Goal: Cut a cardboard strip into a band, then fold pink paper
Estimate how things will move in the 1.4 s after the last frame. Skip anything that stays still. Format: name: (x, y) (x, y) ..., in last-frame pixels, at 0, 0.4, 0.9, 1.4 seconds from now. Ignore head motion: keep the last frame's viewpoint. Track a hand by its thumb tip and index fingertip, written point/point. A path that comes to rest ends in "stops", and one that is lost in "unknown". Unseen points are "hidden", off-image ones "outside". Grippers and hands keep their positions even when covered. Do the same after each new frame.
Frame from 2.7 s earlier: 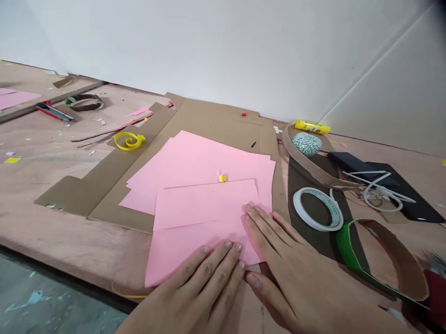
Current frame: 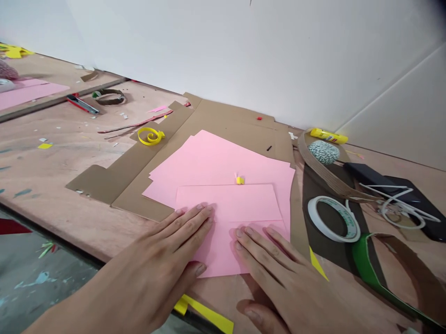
left hand: (199, 263)/(218, 220) (193, 261)/(219, 223) (210, 269)/(229, 222) (211, 276)/(240, 250)
right hand: (250, 291)/(234, 247) (261, 263)/(250, 219) (259, 265)/(247, 219) (265, 264)/(248, 230)

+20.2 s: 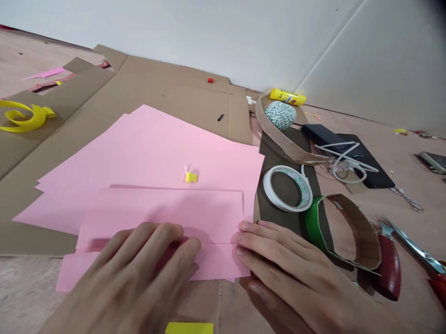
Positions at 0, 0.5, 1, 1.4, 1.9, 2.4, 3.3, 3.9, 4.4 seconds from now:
folded pink paper sheet: (164, 232) (164, 235) (175, 237) (179, 238) (180, 241) (180, 238) (168, 234) (170, 235) (171, 238)
right hand: (257, 275)/(234, 256) (256, 276)/(230, 259) (270, 276)/(235, 266) (267, 278)/(236, 264) (265, 280)/(234, 265) (264, 277)/(235, 266) (255, 281)/(232, 266) (248, 315)/(237, 286) (251, 311)/(238, 288)

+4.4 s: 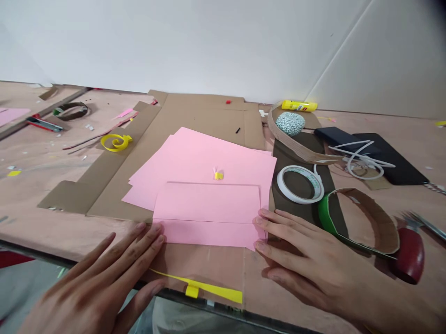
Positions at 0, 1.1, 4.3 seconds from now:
folded pink paper sheet: (208, 214) (246, 247) (223, 212)
left hand: (153, 285)/(162, 238) (235, 279)/(242, 278) (190, 222)/(206, 197)
right hand: (268, 265)/(258, 250) (308, 243)/(265, 233) (249, 231)/(242, 209)

